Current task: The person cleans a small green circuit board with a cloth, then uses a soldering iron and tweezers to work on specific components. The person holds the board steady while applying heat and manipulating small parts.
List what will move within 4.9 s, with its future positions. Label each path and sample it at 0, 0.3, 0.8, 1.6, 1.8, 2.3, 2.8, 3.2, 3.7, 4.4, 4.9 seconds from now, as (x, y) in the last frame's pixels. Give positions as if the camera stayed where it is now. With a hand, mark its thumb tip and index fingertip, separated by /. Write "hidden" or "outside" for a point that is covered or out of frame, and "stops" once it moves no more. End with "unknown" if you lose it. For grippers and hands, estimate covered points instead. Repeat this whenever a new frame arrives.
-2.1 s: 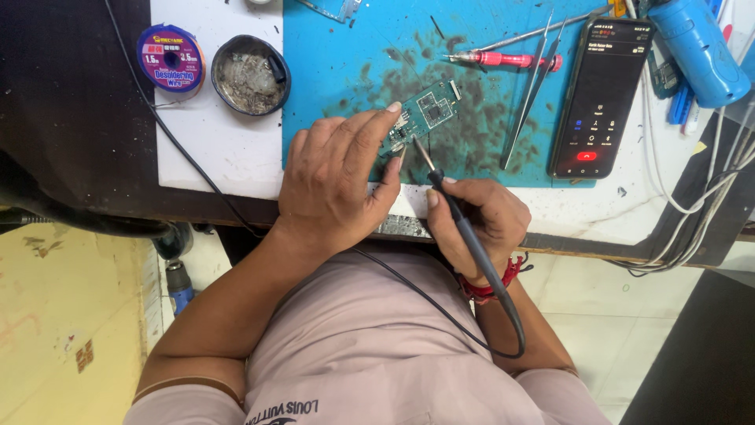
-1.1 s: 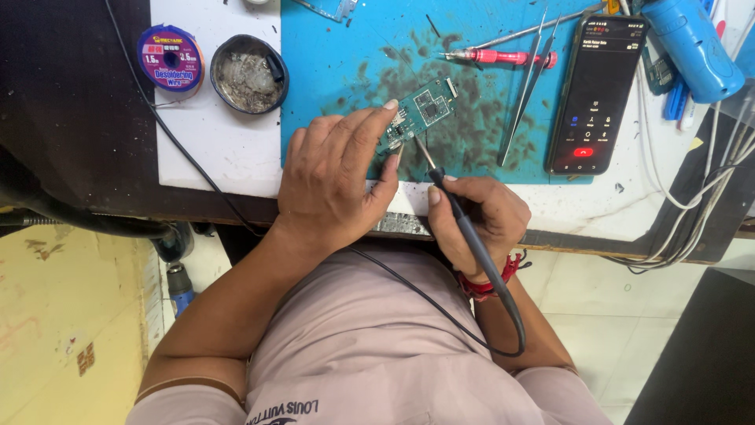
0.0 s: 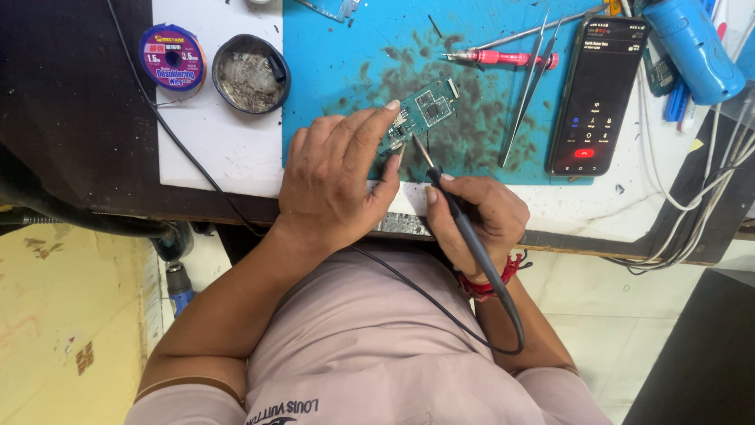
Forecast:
black soldering iron: (457, 213) (454, 211) (457, 215) (458, 214) (458, 214) (457, 212) (456, 212) (522, 209) (543, 195) (510, 224) (480, 208)
metal tweezers: (527, 91) (527, 91) (527, 91) (527, 91) (527, 91) (527, 91) (527, 91) (527, 91) (523, 93) (138, 143) (158, 85)
left hand: (392, 160)/(392, 103) (393, 161)/(391, 102) (393, 160)/(391, 102) (393, 160)/(391, 101) (393, 159)/(391, 102) (392, 159)/(392, 103) (393, 161)/(394, 104) (393, 162)/(393, 106) (398, 170)/(400, 128) (222, 118)/(212, 105) (210, 77)/(207, 80)
right hand: (432, 188)/(447, 181) (431, 189)/(446, 181) (433, 191)/(446, 183) (436, 189)/(449, 183) (435, 188)/(449, 184) (432, 188)/(448, 181) (435, 186)/(450, 177) (481, 166)/(528, 144) (529, 146)/(576, 143) (474, 218)/(520, 192) (451, 189)/(483, 167)

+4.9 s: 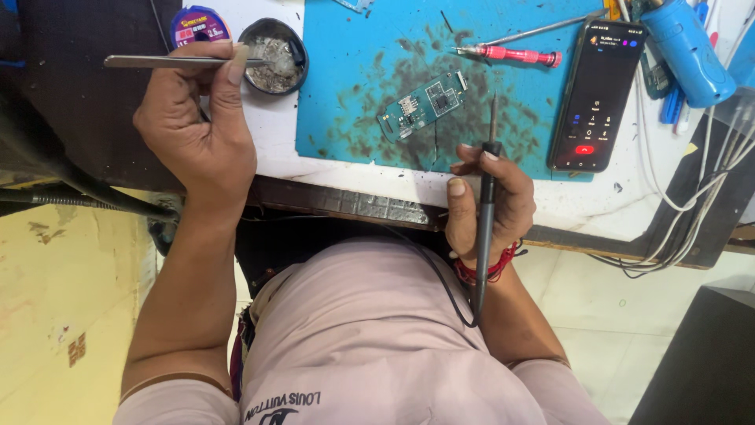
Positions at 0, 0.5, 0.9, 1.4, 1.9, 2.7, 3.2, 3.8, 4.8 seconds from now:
black soldering iron: (486, 198) (484, 197) (482, 197) (482, 197) (482, 198) (482, 208) (465, 205) stops
metal tweezers: (186, 61) (166, 63) (191, 63) (186, 68) (192, 67) (356, 118) (365, 122) stops
left hand: (236, 57)/(233, 61) (224, 56)/(212, 46) (239, 58)/(231, 54) (233, 58)/(209, 52) (241, 60)/(214, 51) (394, 121)/(384, 111) stops
right hand: (458, 180)/(490, 158) (458, 177)/(484, 157) (456, 176)/(482, 157) (455, 176)/(481, 158) (456, 177)/(481, 158) (466, 187)/(475, 170) (442, 180)/(460, 174) stops

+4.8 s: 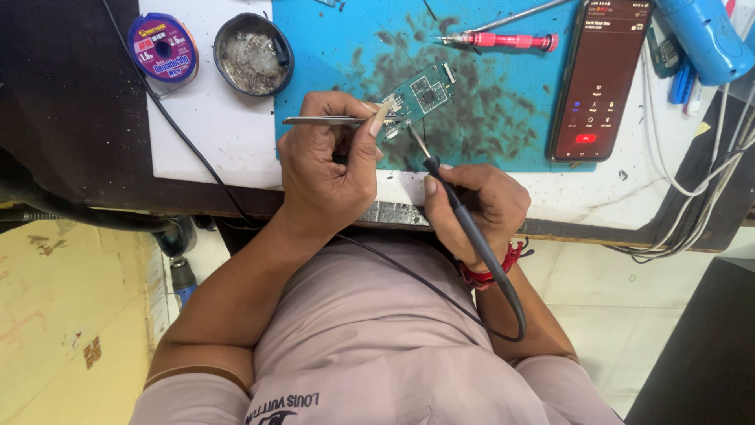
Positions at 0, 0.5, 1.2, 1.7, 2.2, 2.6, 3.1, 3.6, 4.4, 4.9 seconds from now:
black soldering iron: (454, 203) (453, 200) (491, 203) (598, 154) (508, 203) (457, 203) (455, 202) (453, 201) (455, 201) (452, 206)
right hand: (435, 175)/(449, 170) (432, 177)/(446, 170) (477, 176)/(487, 158) (556, 128)/(604, 110) (494, 188)/(524, 163) (435, 177)/(453, 175) stops

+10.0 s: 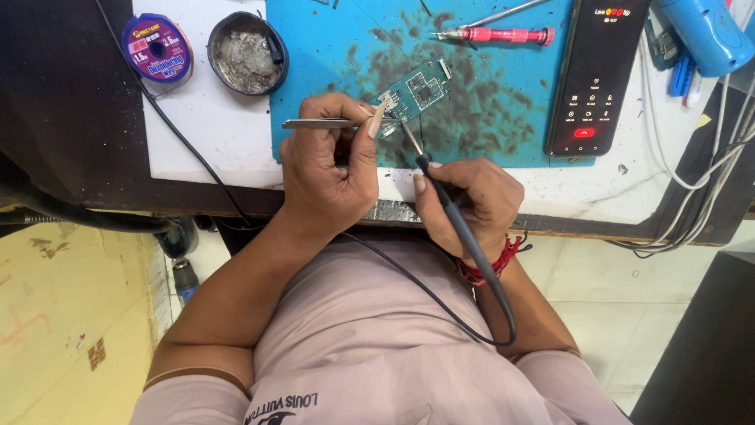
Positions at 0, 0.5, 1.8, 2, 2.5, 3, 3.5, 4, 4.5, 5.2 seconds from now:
black soldering iron: (447, 202) (450, 200) (446, 132) (461, 135) (475, 190) (466, 195) (463, 193) stops
metal tweezers: (337, 124) (338, 125) (321, 121) (319, 120) (325, 123) stops
small green circuit board: (408, 94) (408, 94) (402, 102) (411, 104) (415, 109) stops
left hand: (373, 118)/(357, 109) (372, 120)/(356, 112) (361, 114)/(343, 105) (359, 115)/(341, 104) (362, 118)/(344, 108) stops
right hand: (424, 173)/(440, 167) (424, 173)/(441, 169) (434, 123)/(423, 74) (428, 132)/(443, 87) (450, 169)/(462, 150) (437, 169)/(450, 161) (433, 171)/(447, 162) stops

